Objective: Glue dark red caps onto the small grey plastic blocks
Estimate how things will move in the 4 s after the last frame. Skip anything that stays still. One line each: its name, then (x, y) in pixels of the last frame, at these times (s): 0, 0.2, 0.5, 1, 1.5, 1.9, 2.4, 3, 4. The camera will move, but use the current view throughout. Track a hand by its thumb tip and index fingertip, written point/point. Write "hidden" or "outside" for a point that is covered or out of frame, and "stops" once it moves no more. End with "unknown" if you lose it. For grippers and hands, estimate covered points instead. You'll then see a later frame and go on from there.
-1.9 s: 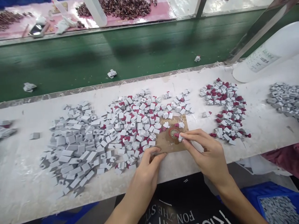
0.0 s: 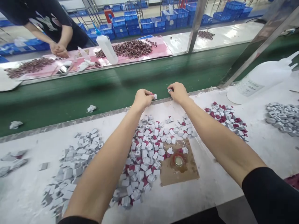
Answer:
grey block with dark red cap: (155, 96) (154, 97) (128, 120) stops
small grey plastic block: (153, 96) (152, 97) (125, 120) stops
grey block with dark red cap: (170, 91) (168, 90) (174, 107) (186, 180) (195, 172) (194, 170) (188, 170) (196, 172) (168, 106)
small grey plastic block: hidden hidden hidden hidden hidden (152, 182) (178, 194) (179, 165) (160, 105)
left hand: (154, 96)/(153, 96) (154, 95)/(152, 93) (169, 108)/(171, 104) (149, 174)/(150, 166) (97, 170)/(96, 168) (149, 182)/(153, 174) (175, 195)/(179, 194) (183, 168)/(183, 165) (165, 108)/(164, 108)
right hand: (169, 92)/(165, 87) (167, 92)/(166, 89) (176, 109)/(173, 104) (195, 181)/(189, 172) (197, 173)/(196, 165) (196, 169)/(193, 163) (192, 167)/(185, 163) (197, 167)/(192, 158) (199, 122)/(194, 114)

